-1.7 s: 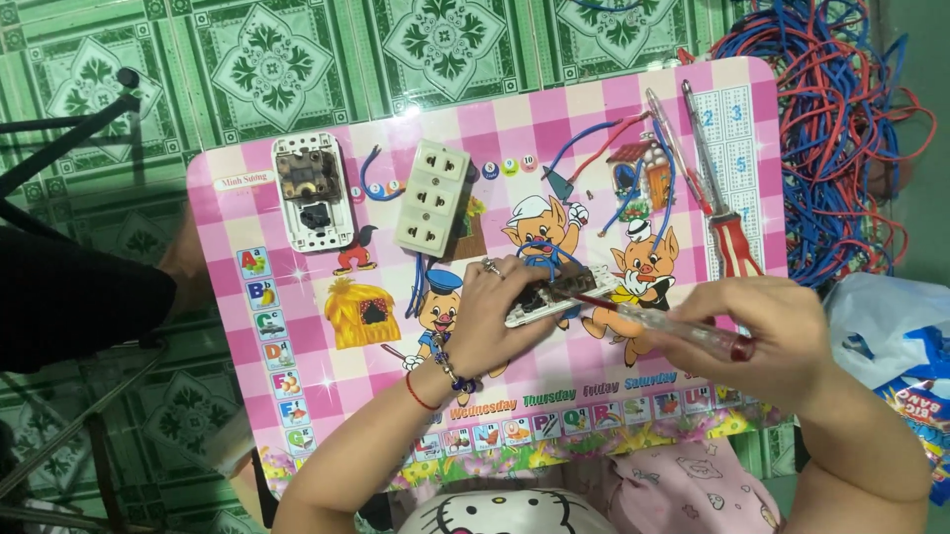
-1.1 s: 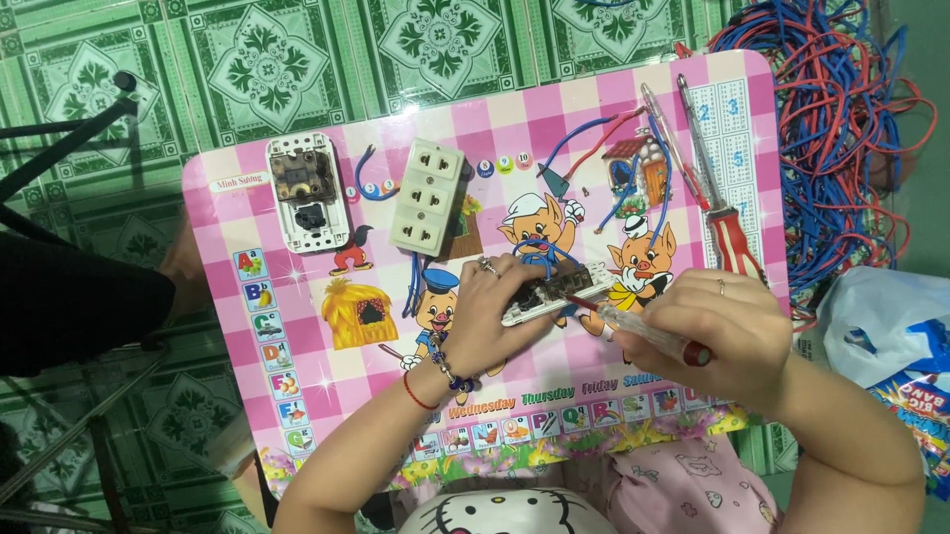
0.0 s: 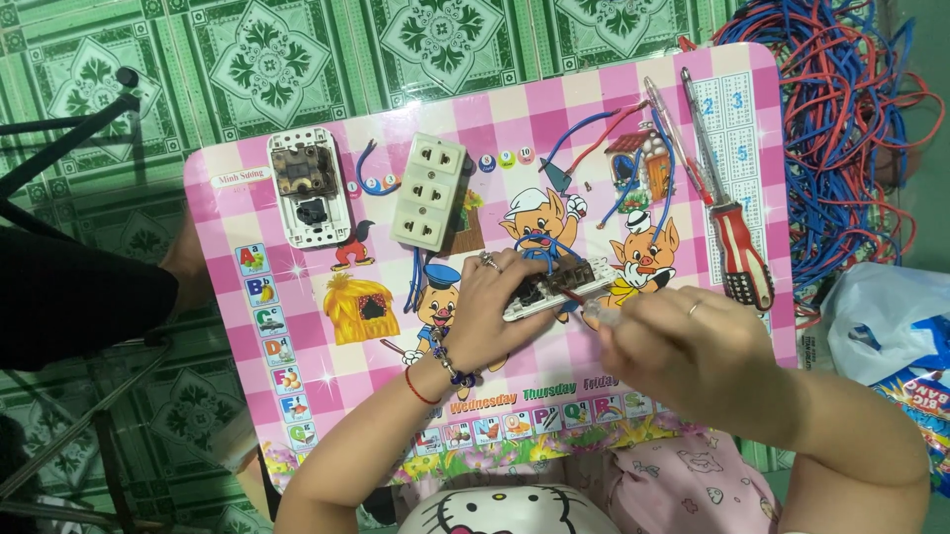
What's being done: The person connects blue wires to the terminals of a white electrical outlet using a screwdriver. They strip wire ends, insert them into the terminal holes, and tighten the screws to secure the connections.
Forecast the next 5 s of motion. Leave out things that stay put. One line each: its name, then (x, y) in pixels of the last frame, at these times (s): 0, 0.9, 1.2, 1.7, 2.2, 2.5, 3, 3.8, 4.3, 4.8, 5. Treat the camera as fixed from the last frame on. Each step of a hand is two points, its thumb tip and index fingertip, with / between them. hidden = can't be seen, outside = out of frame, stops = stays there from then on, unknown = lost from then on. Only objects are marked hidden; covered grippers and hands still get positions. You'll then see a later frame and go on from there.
clear tester screwdriver with red cap: (601, 314) (603, 309) (597, 311) (594, 306) (599, 312) (599, 311) (604, 309) (604, 322) (619, 350) stops
right hand: (604, 329)/(621, 332) (599, 315)/(628, 321) (582, 317)/(622, 315) (611, 314)/(619, 298) (618, 320)/(618, 313) (617, 316)/(620, 311) (614, 317)/(634, 312) (616, 327)/(622, 309) (614, 371)/(629, 339) (890, 490)/(880, 500) (833, 412)/(820, 437)

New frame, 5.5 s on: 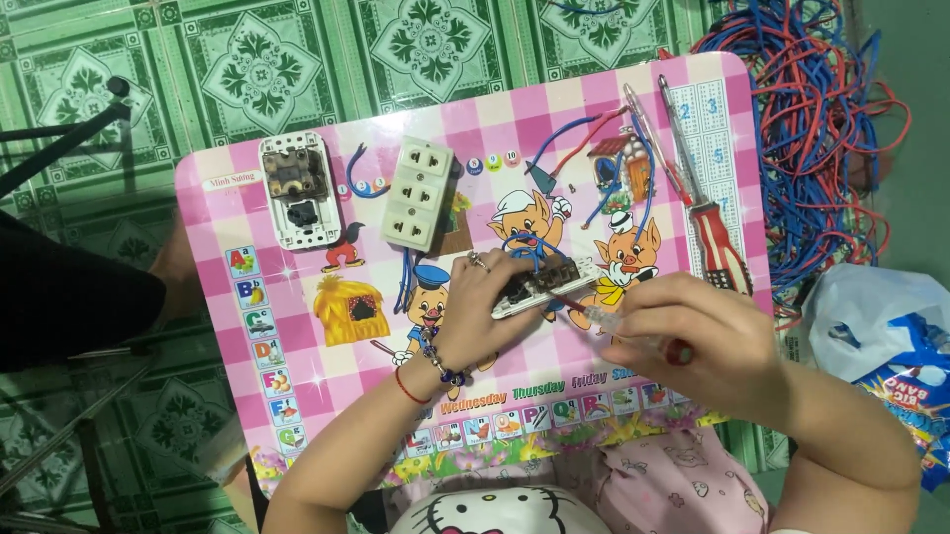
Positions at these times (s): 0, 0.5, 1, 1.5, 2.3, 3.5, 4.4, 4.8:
clear tester screwdriver with red cap: (612, 323) (605, 316) (592, 316) (598, 321) (591, 307) (685, 226) (696, 149) (737, 181)
right hand: (609, 343)/(622, 329) (600, 324)/(612, 325) (606, 329)/(607, 321) (607, 338)/(604, 334) (596, 320)/(602, 322) (564, 273)/(565, 279) (678, 157)/(663, 125) (722, 186)/(717, 166)

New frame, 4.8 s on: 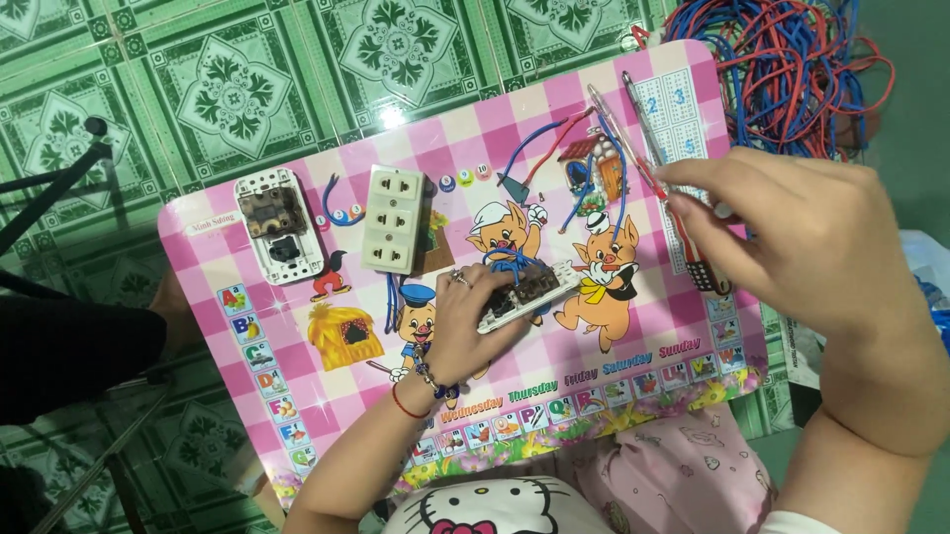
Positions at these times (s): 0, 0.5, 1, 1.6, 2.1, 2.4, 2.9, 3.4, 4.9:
clear tester screwdriver with red cap: (698, 194) (779, 198) (695, 204) (652, 180) (657, 177) (673, 162) (670, 167) (650, 177) (620, 234)
right hand: (683, 200)/(676, 181) (678, 212)/(702, 198) (618, 220)/(614, 211) (550, 198)/(550, 187) (561, 194)/(559, 191) (583, 167)/(576, 160) (569, 181)/(567, 170) (636, 185)/(635, 179) (540, 289)/(519, 289)

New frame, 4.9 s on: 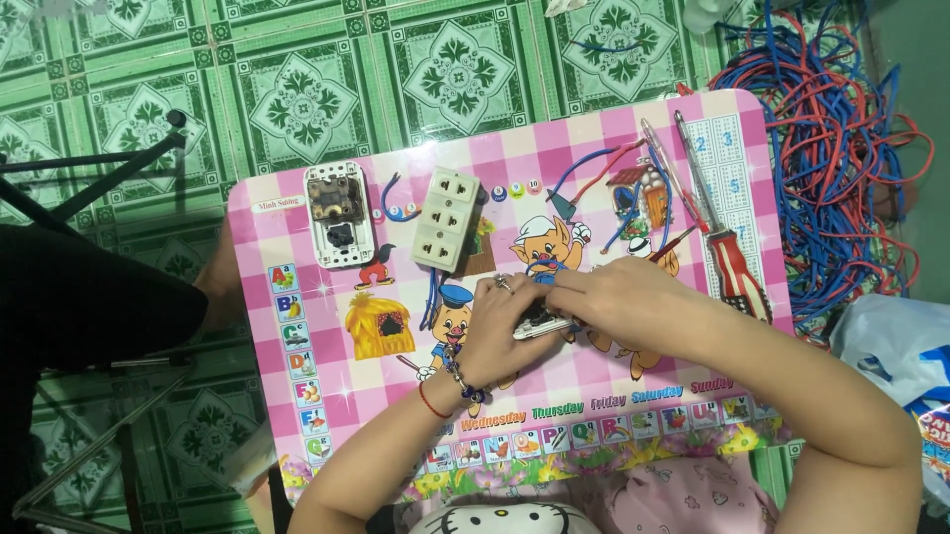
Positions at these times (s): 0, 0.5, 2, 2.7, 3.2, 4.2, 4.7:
clear tester screwdriver with red cap: (661, 254) (658, 255) (639, 334) (629, 335) (627, 337) (617, 327) (612, 326)
right hand: (579, 299)/(559, 298) (575, 303)/(561, 307) (632, 349)/(643, 326) (628, 348)/(644, 330) (624, 353)/(643, 330) (624, 334)/(635, 325) (609, 332)/(636, 331)

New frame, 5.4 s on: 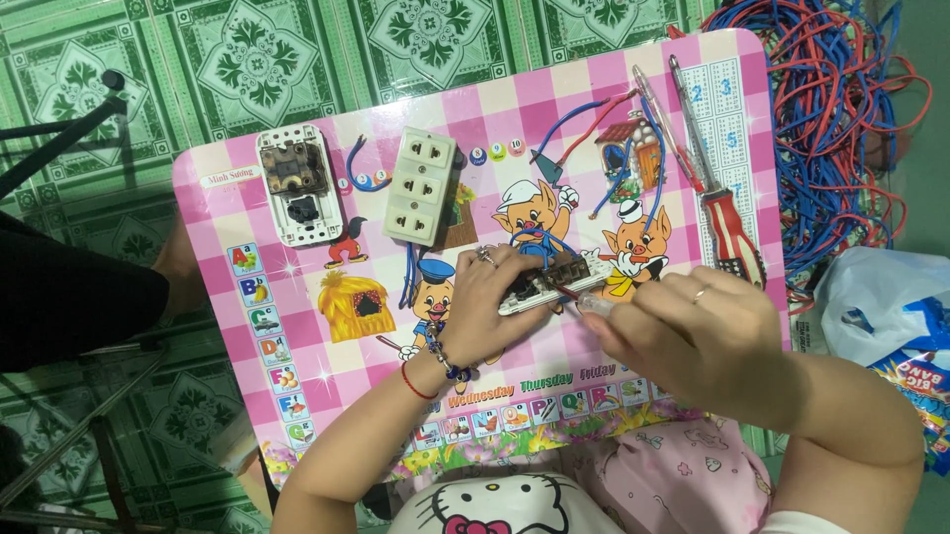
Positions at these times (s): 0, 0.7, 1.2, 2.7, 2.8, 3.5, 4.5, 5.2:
clear tester screwdriver with red cap: (597, 306) (597, 265) (588, 275) (601, 265) (598, 269) (657, 161) (670, 284) (662, 299)
right hand: (596, 306)/(618, 312) (566, 284)/(558, 271) (569, 299)/(557, 294) (568, 265)/(557, 275) (566, 267)/(553, 274) (633, 167)/(626, 156) (660, 299)/(680, 275) (666, 314)/(665, 308)

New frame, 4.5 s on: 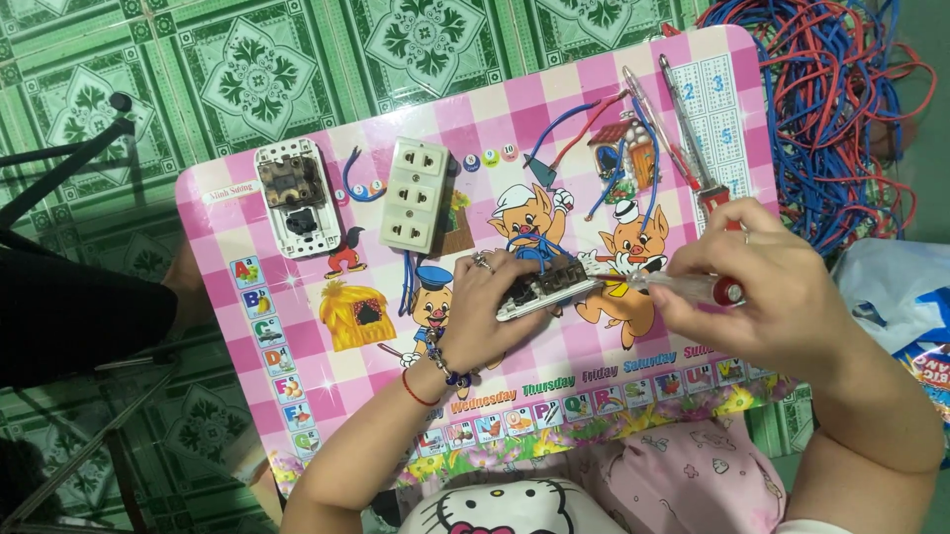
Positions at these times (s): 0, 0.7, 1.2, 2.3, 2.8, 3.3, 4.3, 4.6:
clear tester screwdriver with red cap: (665, 285) (656, 300) (637, 296) (629, 283) (636, 285) (638, 279) (646, 290) (634, 289)
right hand: (655, 299)/(674, 275) (662, 315)/(659, 308) (648, 319)/(646, 306) (651, 298)/(650, 273) (653, 294)/(659, 278) (637, 294)/(663, 283) (653, 290)/(671, 283) (634, 300)/(664, 294)

